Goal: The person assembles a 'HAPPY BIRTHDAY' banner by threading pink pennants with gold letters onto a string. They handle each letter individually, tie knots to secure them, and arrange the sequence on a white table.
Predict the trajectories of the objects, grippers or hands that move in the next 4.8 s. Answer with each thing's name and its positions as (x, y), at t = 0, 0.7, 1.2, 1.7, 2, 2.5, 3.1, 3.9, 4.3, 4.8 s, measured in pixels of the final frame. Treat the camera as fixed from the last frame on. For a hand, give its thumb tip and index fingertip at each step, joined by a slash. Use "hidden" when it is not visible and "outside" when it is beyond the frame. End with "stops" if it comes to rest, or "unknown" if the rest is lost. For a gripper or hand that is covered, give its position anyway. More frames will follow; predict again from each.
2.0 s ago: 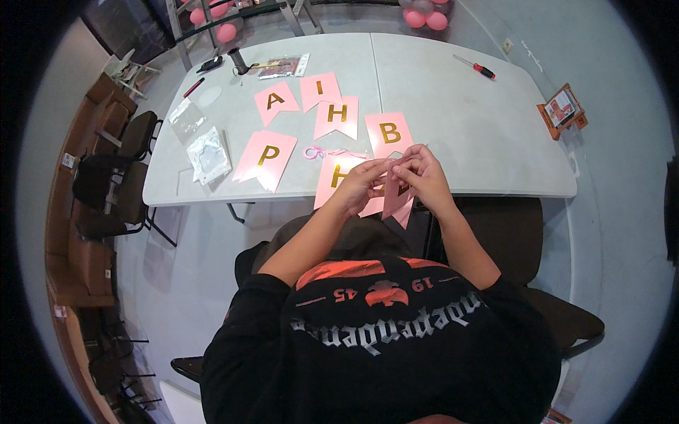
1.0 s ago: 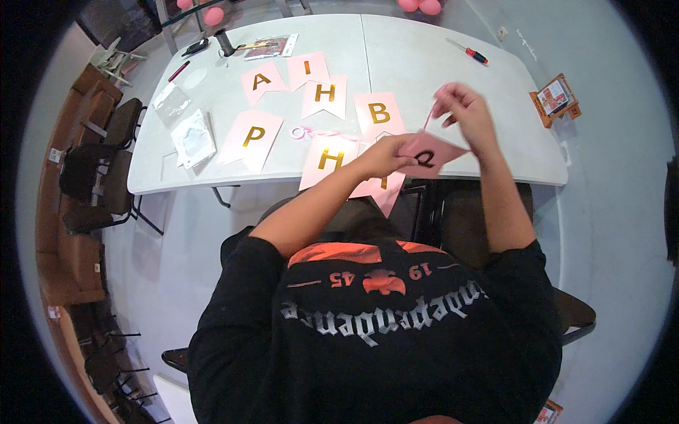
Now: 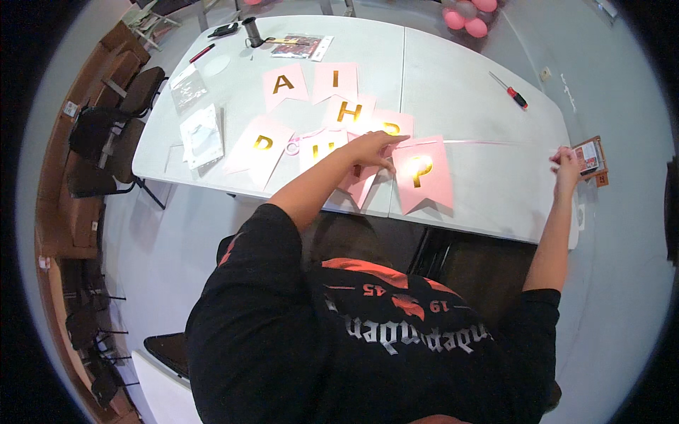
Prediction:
pink pennant with gold H: (321, 149) (301, 200) (350, 200) (377, 159) (396, 161) (352, 102) (348, 113) (282, 97) (305, 136) (303, 134)
pink pennant with gold A: (360, 175) (348, 206) (405, 211) (436, 182) (482, 189) (407, 129) (413, 87) (384, 103) (358, 141) (362, 141)
pink pennant with gold P: (421, 172) (408, 212) (470, 204) (501, 154) (541, 145) (511, 136) (467, 152) (492, 157) (421, 163) (424, 174)
thin pink ribbon: (446, 141) (413, 183) (438, 182) (414, 136) (400, 125) (395, 94) (385, 105) (356, 75) (339, 119) (362, 122)
left hand: (392, 169)/(408, 138) (290, 166)/(300, 152) (284, 158)/(289, 153) (204, 108)/(208, 104) (150, 98)/(160, 96) (144, 16)/(151, 8) outside (128, 40)/(126, 40) (196, 74)/(193, 66) (453, 169)/(456, 126)
right hand: (561, 146)/(558, 152) (549, 156)/(543, 158) (593, 159)/(587, 157) (630, 139)/(627, 138) (642, 121)/(639, 118) (634, 137)/(628, 136) (560, 145)/(562, 146) (591, 149)/(592, 149) (510, 144)/(511, 144) (535, 115)/(533, 117)

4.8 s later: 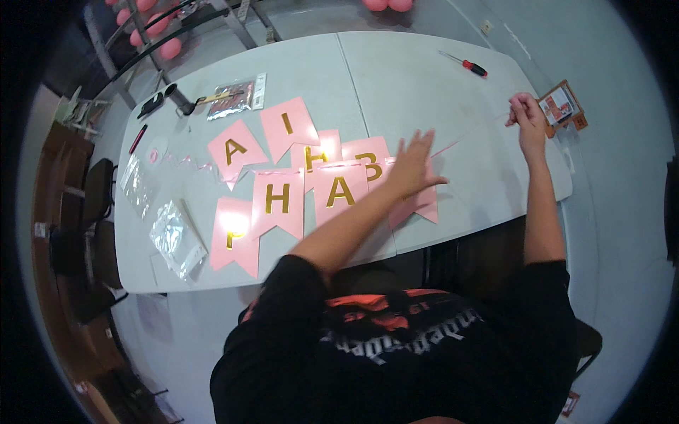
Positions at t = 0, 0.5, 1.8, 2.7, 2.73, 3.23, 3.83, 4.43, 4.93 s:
pink pennant with gold H: (278, 200) (278, 200) (245, 171) (250, 168) stops
pink pennant with gold A: (339, 192) (339, 192) (339, 192) (307, 201) stops
pink pennant with gold P: (416, 196) (411, 209) (454, 203) (462, 212) (459, 209) (479, 239) (391, 252) (338, 260) (338, 260)
pink pennant with gold P: (234, 234) (234, 234) (234, 234) (234, 234) (234, 234) (234, 234) (234, 234) (234, 234) (215, 246)
thin pink ribbon: (334, 165) (352, 151) (371, 154) (395, 178) (395, 175) (415, 187) (376, 174) (363, 186) (366, 205)
left hand: (443, 181)/(433, 134) (424, 186)/(425, 169) (258, 163)/(252, 145) (319, 216)/(320, 181) (313, 213)/(314, 177) (478, 247)/(481, 195) (366, 260)/(378, 214) (307, 232)/(302, 202) (244, 229)/(221, 219)
right hand: (515, 100)/(512, 102) (551, 131)/(549, 133) (581, 198)/(578, 198) (582, 195)/(579, 194) (582, 192)/(579, 191) (613, 165)/(610, 162) (586, 178)/(583, 177) (550, 206)/(548, 204) (432, 207)/(433, 213)

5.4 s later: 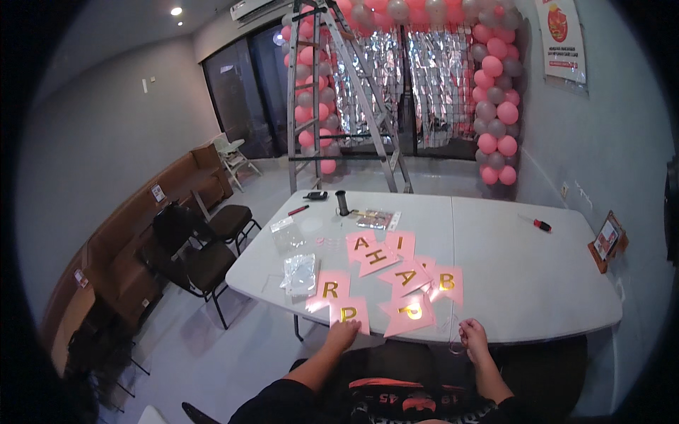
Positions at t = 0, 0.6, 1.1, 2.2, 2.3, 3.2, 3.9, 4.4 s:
pink pennant with gold P: (349, 315) (399, 328) (400, 354) (412, 363) (408, 365) (406, 351) stops
thin pink ribbon: (437, 300) (432, 312) (443, 326) (442, 326) (445, 328) (431, 315) (422, 310) (429, 315)
left hand: (355, 329)/(359, 319) (391, 360)/(392, 332) (383, 336)/(384, 335) (402, 350)/(402, 347) (402, 350)/(403, 347) (383, 341)/(382, 329) (409, 333)/(412, 324) (406, 339)/(412, 335)
right hand: (462, 324)/(461, 327) (416, 324)/(411, 323) (413, 342)/(414, 334) (407, 347)/(406, 340) (408, 348)/(406, 340) (447, 323)/(445, 321) (427, 326)/(427, 326) (427, 330)/(428, 326)

